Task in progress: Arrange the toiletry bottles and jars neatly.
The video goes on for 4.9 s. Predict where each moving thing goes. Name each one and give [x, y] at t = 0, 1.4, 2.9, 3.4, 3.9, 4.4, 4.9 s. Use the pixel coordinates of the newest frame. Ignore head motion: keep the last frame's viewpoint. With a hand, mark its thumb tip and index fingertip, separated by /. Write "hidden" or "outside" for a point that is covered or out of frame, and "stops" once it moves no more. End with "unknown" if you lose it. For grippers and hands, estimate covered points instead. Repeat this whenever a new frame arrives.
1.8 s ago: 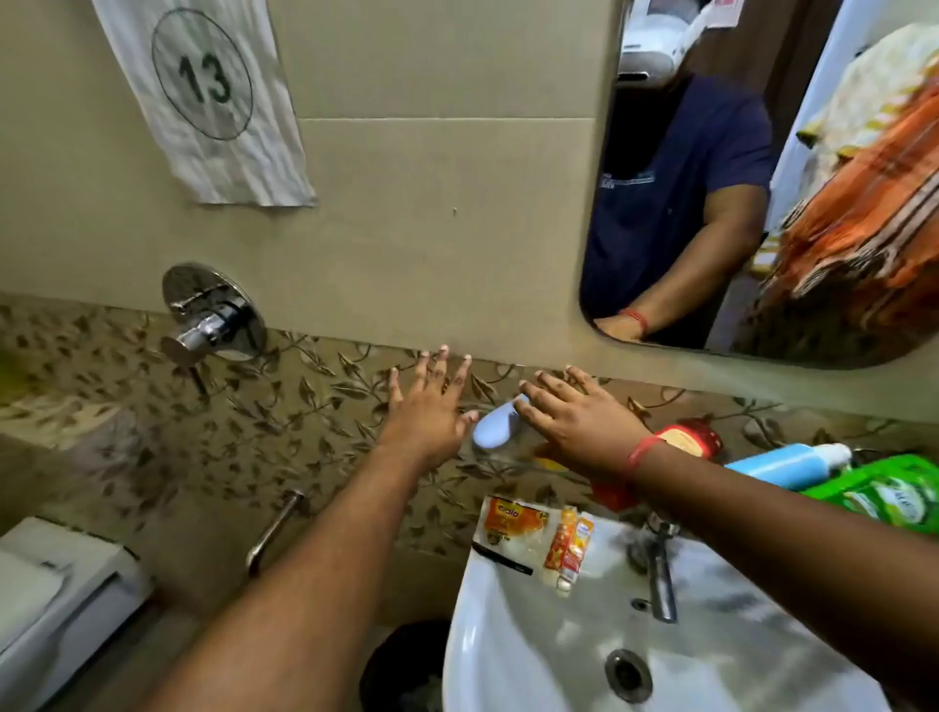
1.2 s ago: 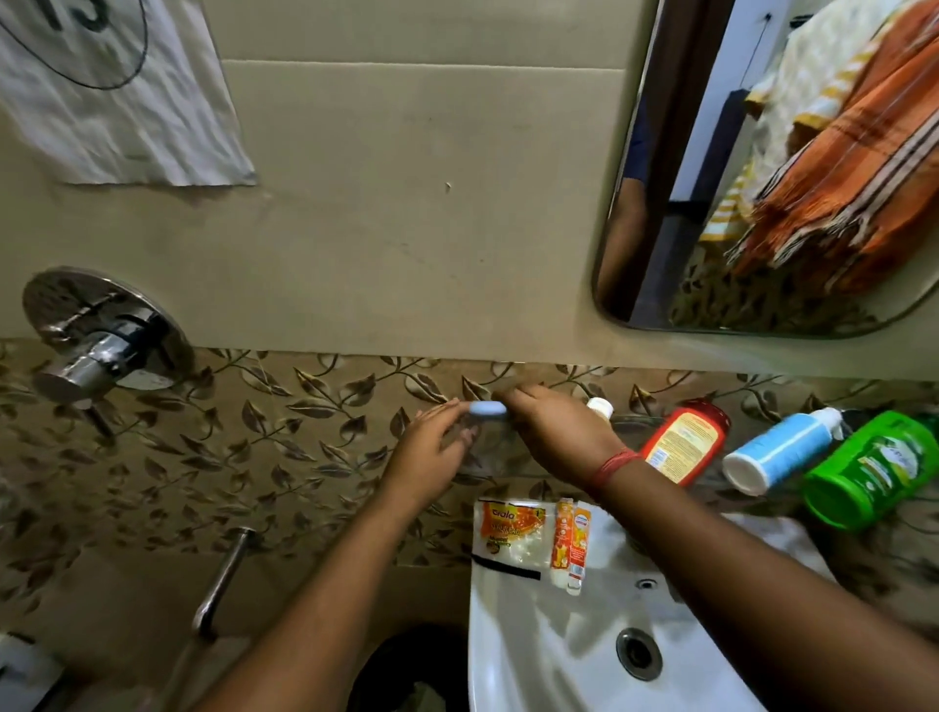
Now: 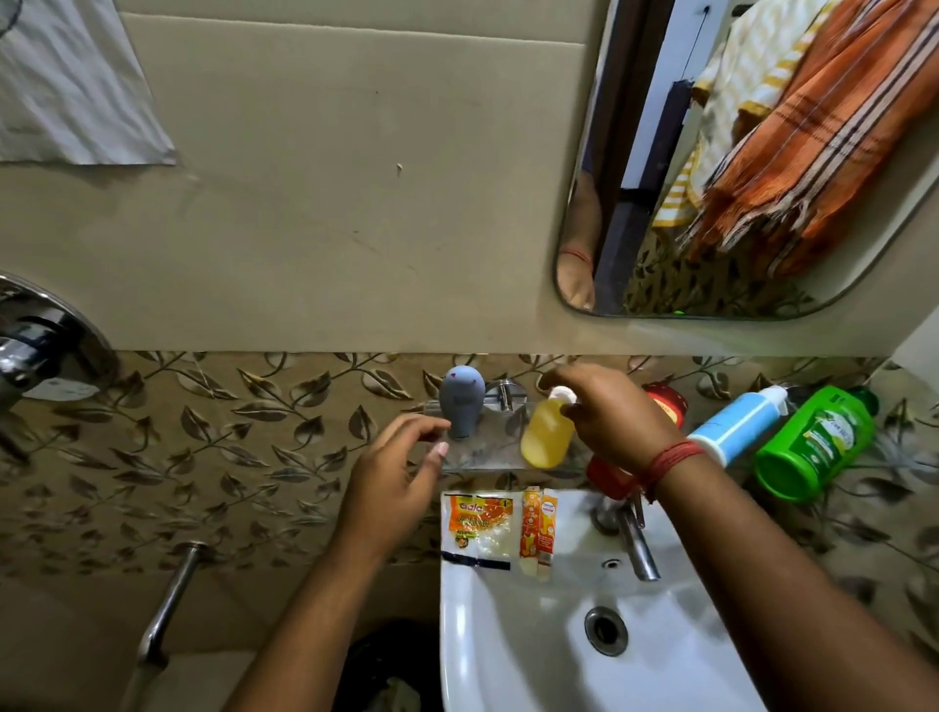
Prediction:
small yellow squeeze bottle: [549, 430] [567, 410] [552, 392] stops
red shampoo bottle: [641, 437] [641, 437] [641, 437] [641, 437] [641, 437] [651, 439] [692, 399]
left hand: [440, 444]/[449, 420] [451, 417]/[448, 387] [543, 435]/[527, 382] [542, 436]/[525, 384] [562, 463]/[564, 427] [614, 469]/[613, 436] [661, 424]/[668, 381]
right hand: [571, 407]/[540, 378] [473, 412]/[469, 384] [561, 397]/[551, 371] [559, 405]/[551, 374] [657, 433]/[643, 400] [643, 486]/[627, 433] [696, 414]/[690, 373]

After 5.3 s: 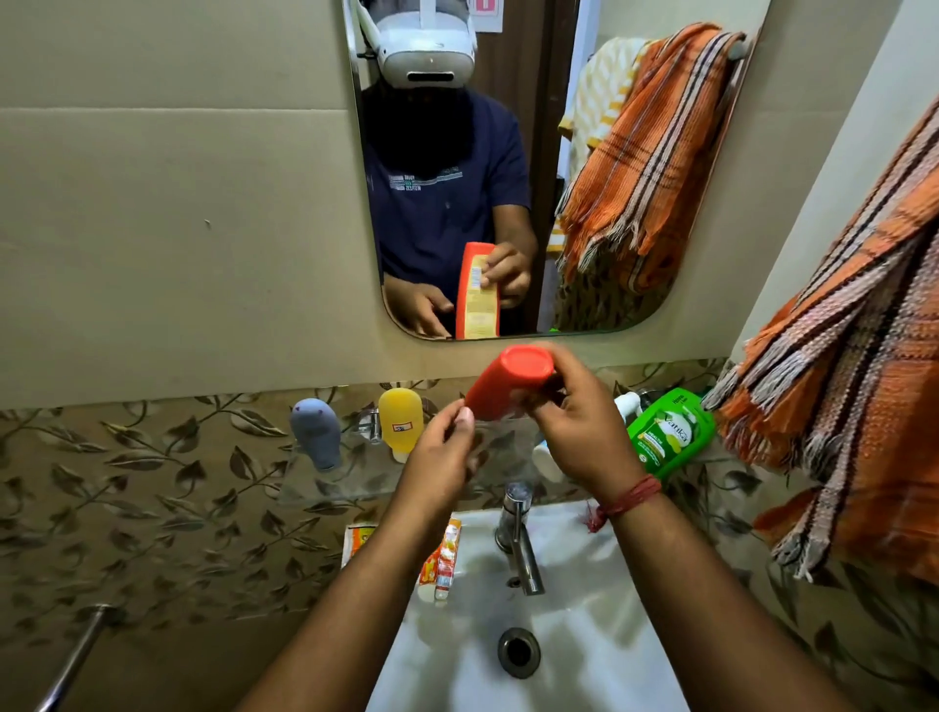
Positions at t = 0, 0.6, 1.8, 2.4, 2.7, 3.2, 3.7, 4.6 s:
red shampoo bottle: [508, 383] [505, 399] [490, 390] stops
light blue bottle with white pump: [590, 432] [590, 432] [590, 432] [590, 432] [569, 442] [577, 428] [574, 391] [566, 388]
left hand: [471, 412]/[479, 402] [496, 422]/[487, 379] [480, 412]/[474, 381] [475, 426]/[453, 393] [546, 457]/[538, 427] [565, 466]/[561, 422] [579, 451]/[562, 388] [584, 443]/[550, 379]
right hand: [520, 392]/[514, 356] [518, 421]/[528, 370] [501, 408]/[501, 367] [522, 409]/[528, 367] [593, 420]/[592, 407] [594, 432]/[590, 418] [577, 399]/[591, 381] [581, 404]/[583, 357]

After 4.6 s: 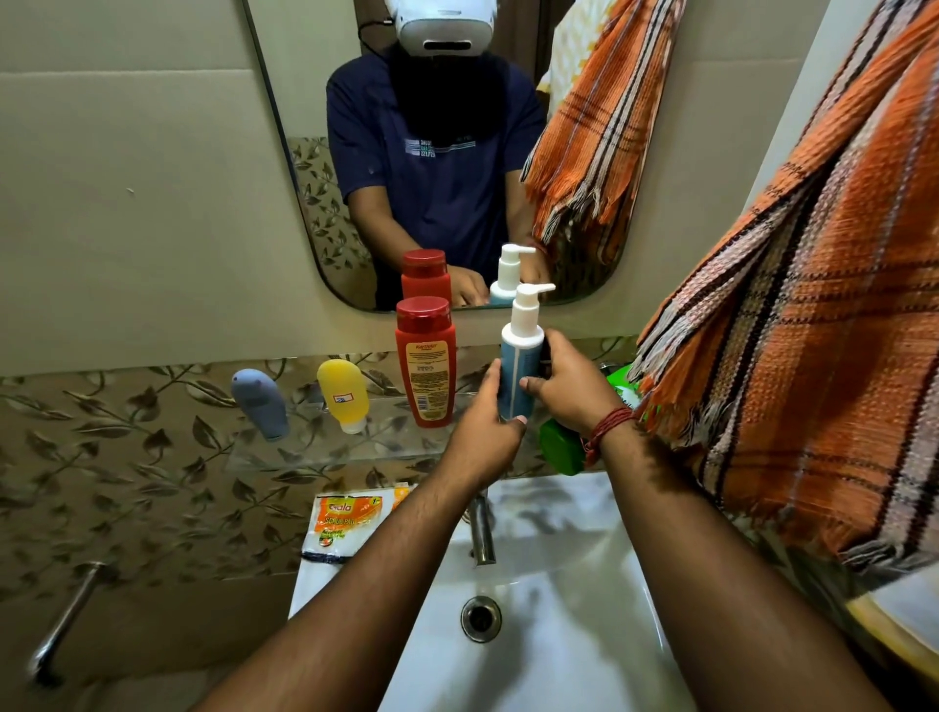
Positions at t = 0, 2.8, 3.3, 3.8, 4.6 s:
green pump bottle: [599, 414] [606, 330] [607, 330] [612, 309] [612, 309]
left hand: [521, 417]/[493, 353] [610, 442]/[560, 360] [601, 445]/[560, 362] [573, 439]/[560, 383] [603, 560]/[594, 476]

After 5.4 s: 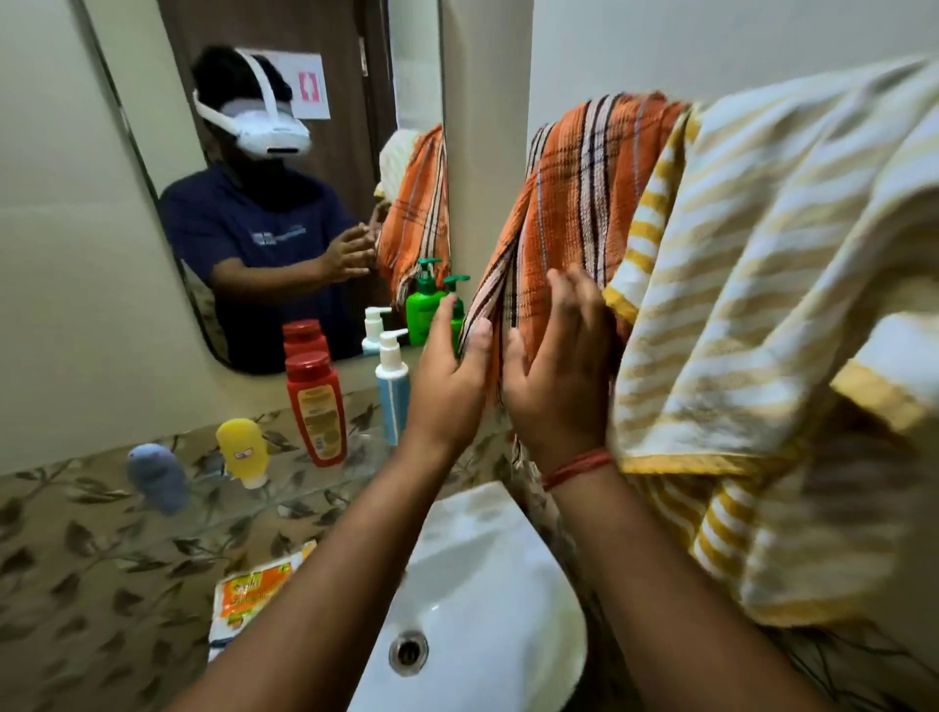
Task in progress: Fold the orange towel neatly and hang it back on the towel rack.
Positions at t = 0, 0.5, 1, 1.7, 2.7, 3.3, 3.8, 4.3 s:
orange plaid towel: [572, 242] [568, 243] [521, 278] [480, 318] [509, 610] [451, 603] [528, 686] [553, 619]
left hand: [479, 321]/[451, 292] [509, 208]/[539, 236] [511, 249]/[515, 217] [439, 242]/[447, 225] [499, 416]/[450, 402] [356, 472]/[387, 501] [447, 487]/[444, 442] [446, 553]/[445, 541]
right hand: [523, 329]/[555, 276] [548, 227]/[588, 220] [484, 349]/[486, 319] [412, 352]/[428, 270] [459, 476]/[434, 438] [509, 434]/[496, 434] [499, 509]/[452, 500] [533, 410]/[507, 415]

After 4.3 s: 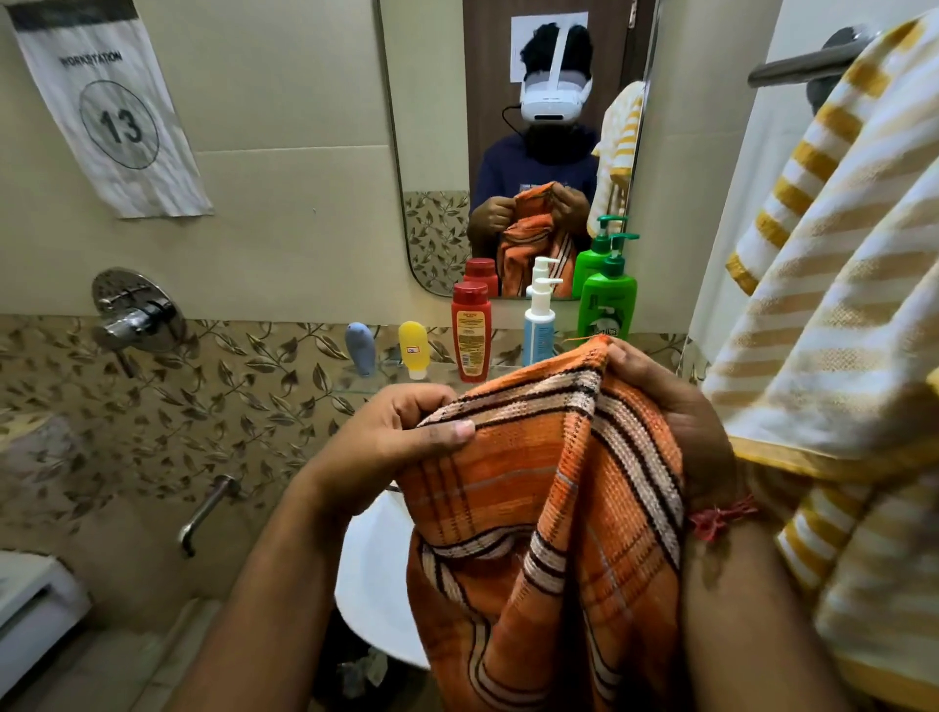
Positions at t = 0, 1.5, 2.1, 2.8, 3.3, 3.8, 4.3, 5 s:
orange plaid towel: [546, 521] [466, 491] [362, 480] [320, 472] [379, 463] [434, 452] [409, 443] [386, 414]
left hand: [472, 425]/[485, 426] [376, 455]/[392, 462] [321, 439]/[316, 457] [305, 382]/[302, 387] [364, 356]/[377, 328] [337, 334]/[357, 334] [417, 345]/[433, 319] [403, 332]/[417, 321]
right hand: [597, 347]/[573, 346] [524, 301]/[507, 299] [403, 302]/[412, 328] [348, 347]/[368, 367] [375, 337]/[385, 372] [420, 335]/[439, 371] [405, 313]/[399, 316] [382, 311]/[387, 331]

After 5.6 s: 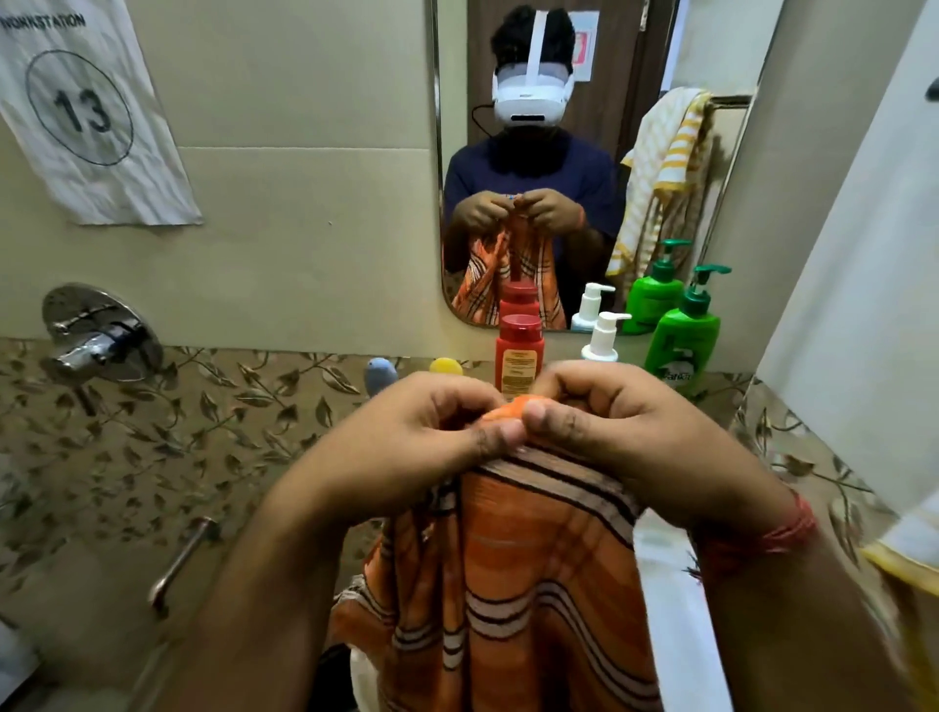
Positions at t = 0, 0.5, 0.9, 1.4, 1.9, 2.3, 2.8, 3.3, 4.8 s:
orange plaid towel: [514, 565] [510, 564] [500, 555] [497, 558] [515, 539] [461, 534] [479, 586] [492, 593] [497, 601]
left hand: [527, 425]/[533, 433] [529, 412]/[537, 413] [493, 379]/[512, 363] [498, 412]/[509, 378] [433, 348]/[440, 366] [446, 352]/[453, 370] [490, 352]/[509, 367] [515, 426]/[509, 391] [460, 388]/[491, 390]
right hand: [523, 410]/[520, 432] [529, 405]/[518, 442] [528, 449]/[507, 464] [553, 426]/[545, 441] [633, 404]/[606, 389] [597, 456]/[560, 417] [508, 437]/[520, 455] [506, 411]/[506, 443] [489, 436]/[480, 427]

